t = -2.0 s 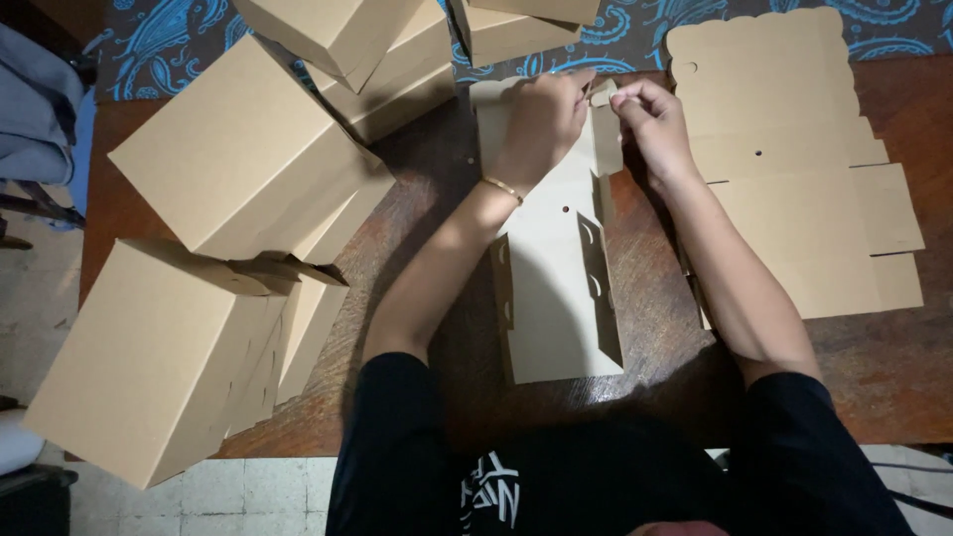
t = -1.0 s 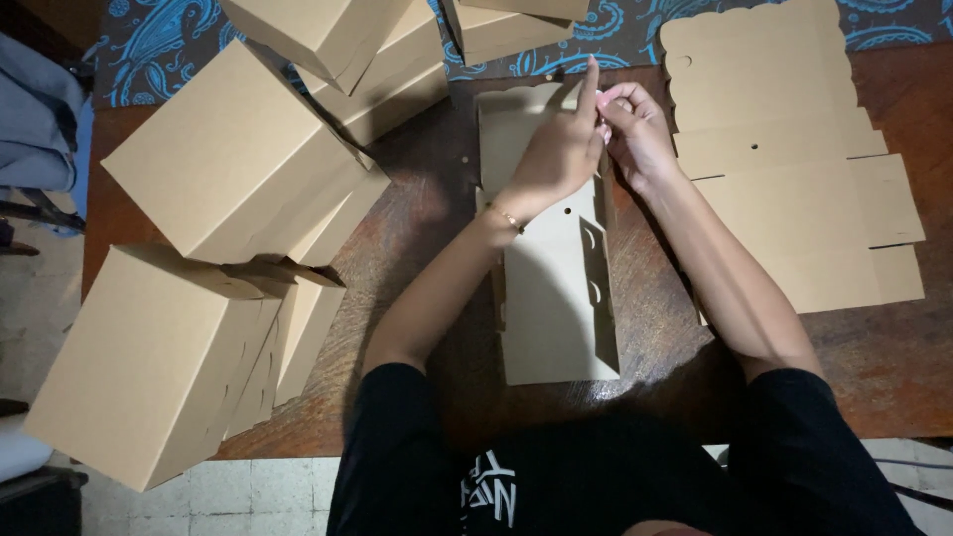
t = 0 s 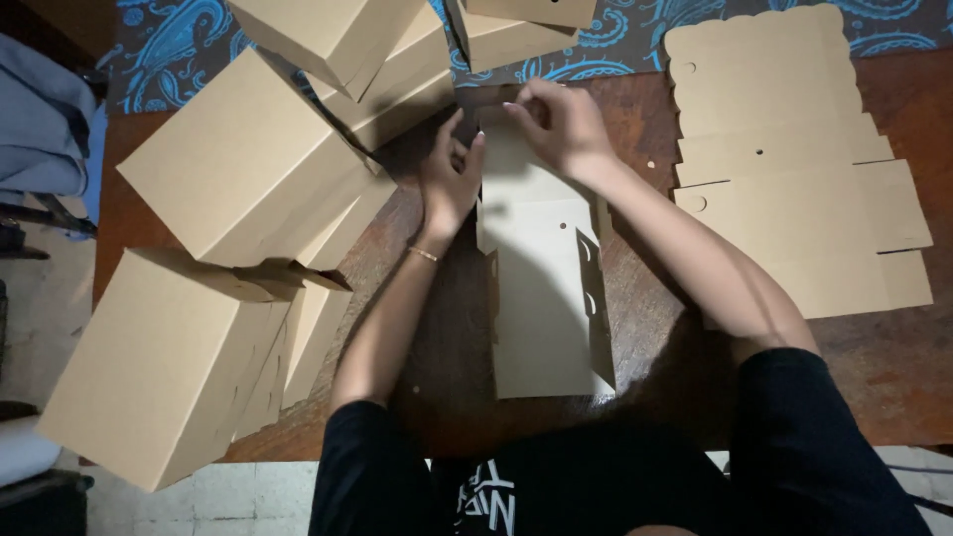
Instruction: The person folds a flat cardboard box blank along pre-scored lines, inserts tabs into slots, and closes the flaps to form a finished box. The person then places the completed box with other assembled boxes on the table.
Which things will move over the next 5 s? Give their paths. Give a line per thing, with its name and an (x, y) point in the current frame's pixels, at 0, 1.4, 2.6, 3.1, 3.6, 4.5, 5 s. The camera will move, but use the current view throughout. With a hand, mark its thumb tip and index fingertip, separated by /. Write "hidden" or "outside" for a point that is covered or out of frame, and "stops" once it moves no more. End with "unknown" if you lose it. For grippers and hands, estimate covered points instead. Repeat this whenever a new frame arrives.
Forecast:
brown cardboard box with scalloped lid: (545, 250) (566, 249) (549, 259) (548, 265) (538, 273) (558, 273) (575, 272)
left hand: (479, 139)/(462, 113) (474, 154)/(482, 152) (464, 133)/(472, 151) (477, 138)/(473, 157) (480, 139)/(482, 150) (488, 149)/(490, 163) (487, 147)/(492, 165)
right hand: (510, 107)/(526, 122) (510, 105)/(509, 87) (487, 121)/(501, 137) (484, 128)/(490, 152) (490, 130)/(489, 162) (494, 135)/(494, 158) (491, 143)/(493, 155)

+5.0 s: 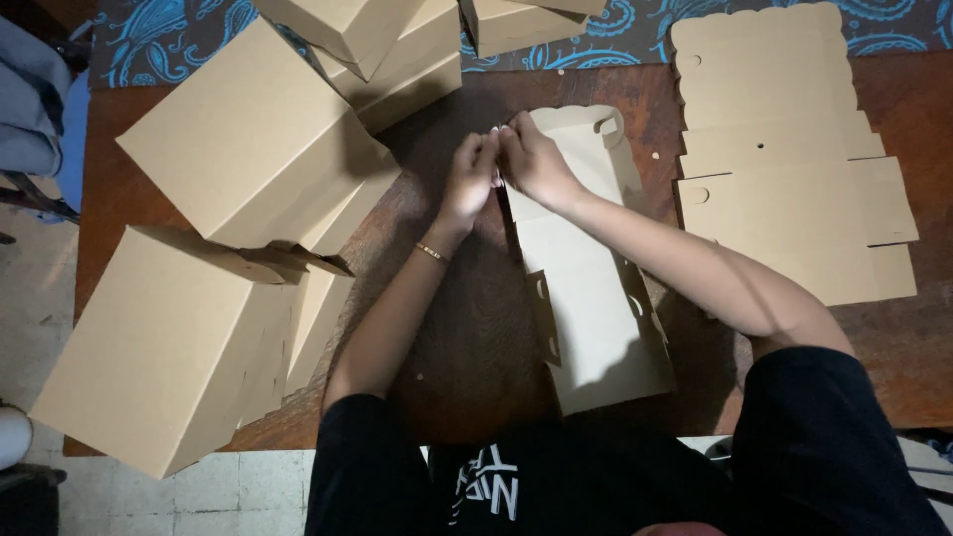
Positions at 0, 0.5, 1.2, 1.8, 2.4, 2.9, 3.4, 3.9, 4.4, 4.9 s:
brown cardboard box with scalloped lid: (581, 262) (587, 264) (592, 267) (575, 265) (557, 265) (558, 218) (557, 159) (542, 149) (540, 151) (547, 145)
left hand: (495, 132)/(498, 152) (513, 142)/(495, 153) (512, 158)/(493, 179) (505, 144)/(482, 170) (644, 201)/(594, 215) (611, 158)/(605, 162) (619, 174)/(623, 142) (615, 184)/(619, 148) (612, 190)/(618, 165) (613, 207)/(623, 178)
right hand: (501, 128)/(501, 141) (520, 135)/(513, 151) (550, 185)/(550, 160) (633, 246)/(675, 220) (636, 259)/(622, 230) (657, 227)/(660, 232) (679, 157)/(675, 171) (655, 150)/(648, 169) (653, 158)/(637, 183) (644, 161)/(633, 176)

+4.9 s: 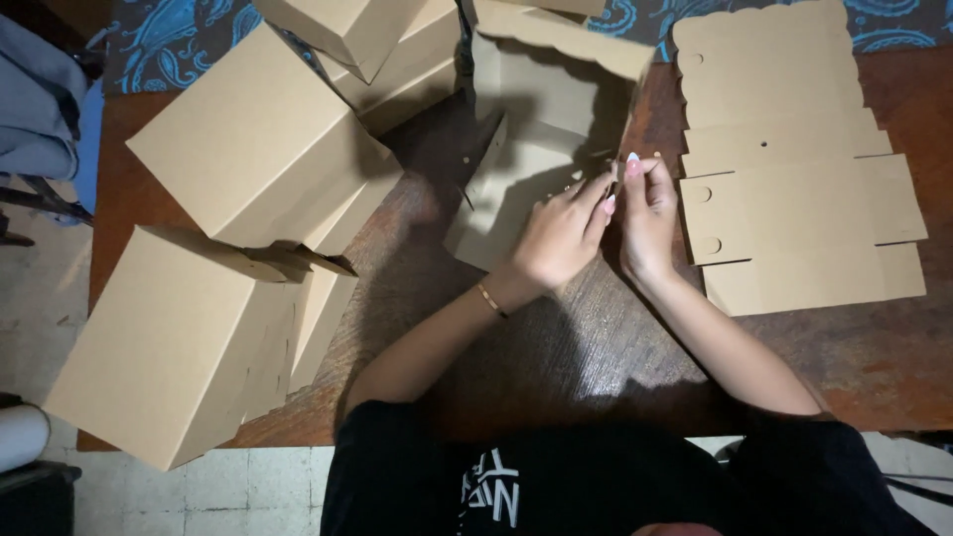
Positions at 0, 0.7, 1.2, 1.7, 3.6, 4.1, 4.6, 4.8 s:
brown cardboard box with scalloped lid: (543, 146) (553, 162) (551, 174) (563, 186) (654, 132) (644, 118) (640, 110) (653, 113)
left hand: (609, 207)/(619, 178) (619, 256)/(618, 201) (497, 203)/(468, 207) (513, 234)/(488, 205) (541, 133)/(541, 125) (570, 134)/(557, 145) (567, 149)/(548, 170) (562, 148)/(551, 159)
right hand: (640, 161)/(629, 175) (625, 161)/(627, 164) (653, 164)/(645, 179) (485, 195)/(502, 194) (671, 142)/(624, 119) (657, 127)/(674, 121) (631, 146)/(634, 123) (640, 121)/(623, 112)

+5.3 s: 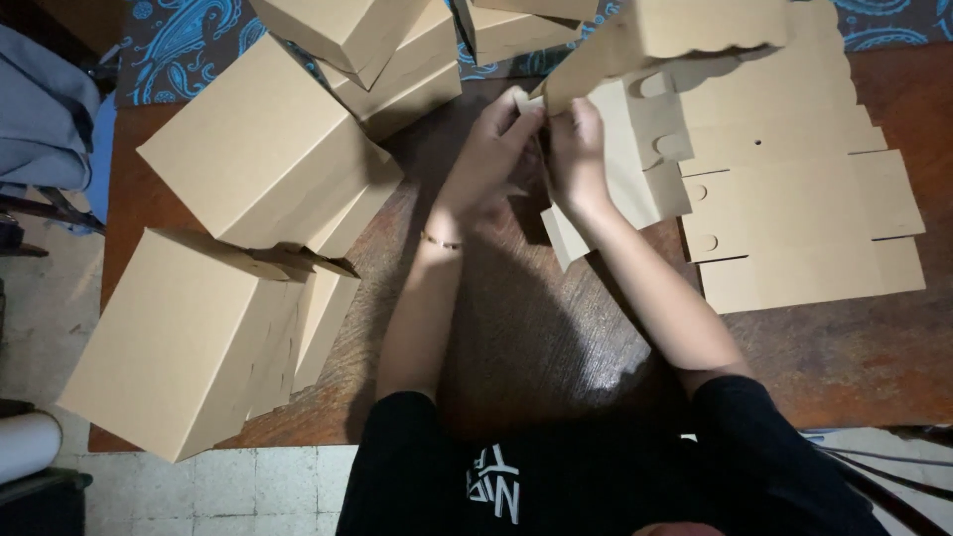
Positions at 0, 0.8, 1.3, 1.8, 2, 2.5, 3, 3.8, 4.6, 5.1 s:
brown cardboard box with scalloped lid: (618, 116) (573, 121) (543, 114) (542, 123) (544, 129) (557, 120) (576, 126) (550, 164) (560, 162) (560, 167)
left hand: (544, 107)/(538, 130) (521, 122)/(506, 153) (494, 132)/(485, 161) (602, 206)/(564, 207) (613, 262)/(590, 236) (608, 230)/(586, 222) (611, 219)/(605, 208) (593, 244)/(586, 230) (585, 251)/(593, 233) (581, 256)/(586, 238)
right hand: (548, 99)/(542, 119) (528, 116)/(524, 130) (518, 132)/(521, 114) (605, 163)/(627, 159) (618, 163)/(619, 169) (627, 184)/(626, 187) (635, 214)/(626, 215) (617, 241)/(615, 239) (615, 245)/(613, 252) (608, 249)/(605, 257)

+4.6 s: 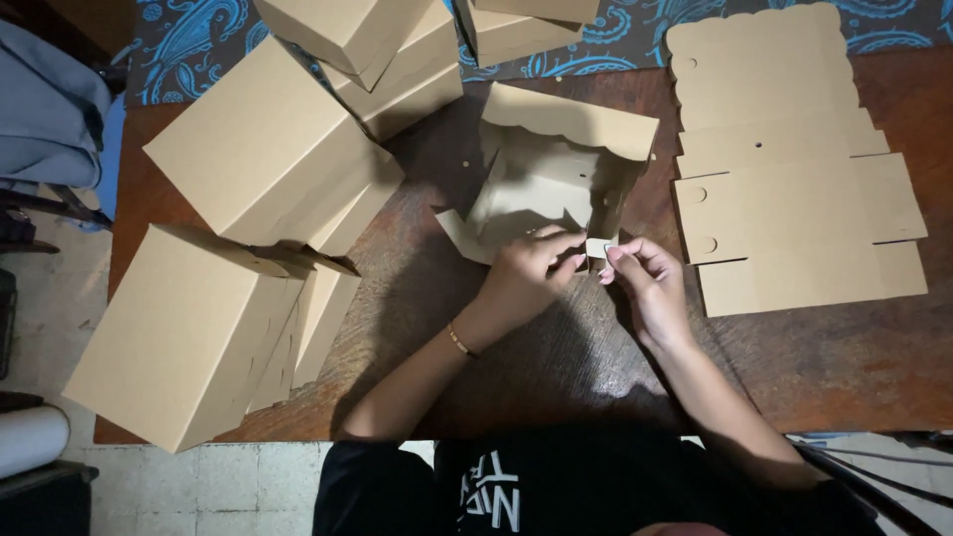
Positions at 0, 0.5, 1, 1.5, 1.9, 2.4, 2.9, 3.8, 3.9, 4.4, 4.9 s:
brown cardboard box with scalloped lid: (557, 167) (557, 172) (540, 196) (540, 195) (556, 181) (540, 189) (540, 203) (552, 201) (553, 198) (537, 198) (527, 231)
left hand: (581, 255)/(589, 238) (577, 260)/(582, 243) (585, 276)/(580, 253) (578, 268)/(580, 257) (587, 259)/(588, 246) (582, 261)/(587, 244) (590, 267)/(602, 236) (494, 253)/(461, 230) (498, 258)/(479, 240) (514, 267)/(490, 251) (466, 258)/(476, 262)
right hand: (612, 249)/(609, 256) (605, 254)/(602, 261) (600, 255)/(607, 261) (596, 265)/(606, 268) (611, 247)/(610, 254) (608, 249)/(605, 258) (606, 251)/(609, 250) (506, 314)/(529, 290) (516, 301)/(538, 303) (513, 310)/(523, 309) (518, 319)/(515, 314)

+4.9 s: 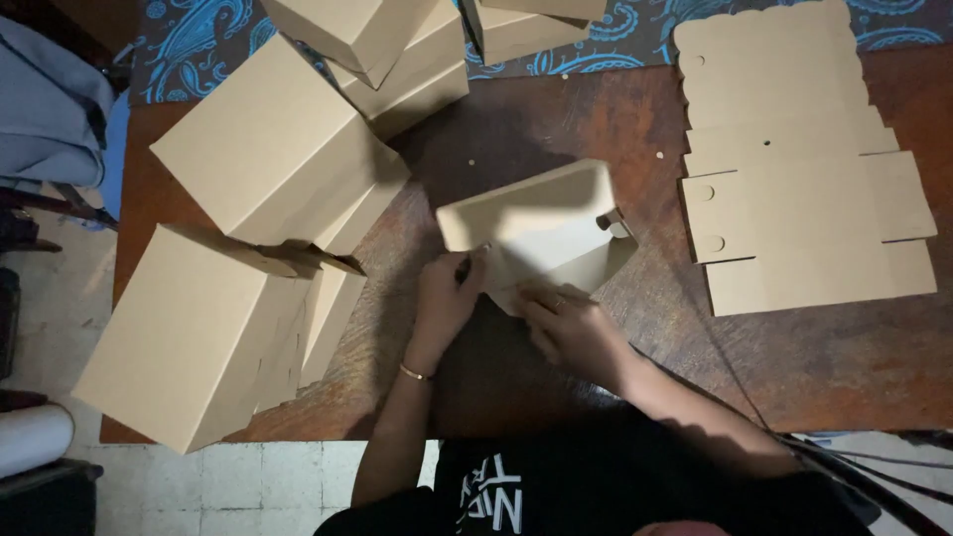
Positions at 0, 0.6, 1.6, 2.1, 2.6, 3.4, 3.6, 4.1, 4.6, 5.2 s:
brown cardboard box with scalloped lid: (536, 231) (531, 233) (610, 259) (616, 263) (619, 267) (610, 281) (601, 257) (586, 248) (584, 236) (571, 230)
left hand: (475, 257)/(484, 261) (466, 264)/(472, 260) (523, 293)/(523, 283) (528, 294)/(528, 287) (532, 297)/(524, 287) (529, 300)/(517, 298) (521, 298)/(510, 311) (524, 275)/(485, 206) (498, 245)/(496, 205) (485, 227)/(498, 197)
right hand: (527, 319)/(524, 314) (522, 319)/(526, 315) (551, 286)/(549, 279) (580, 294)/(576, 287) (581, 300)/(575, 292) (536, 324)/(526, 310) (547, 342)/(534, 329) (653, 276)/(678, 185) (676, 214)/(665, 211) (684, 240)/(634, 197)

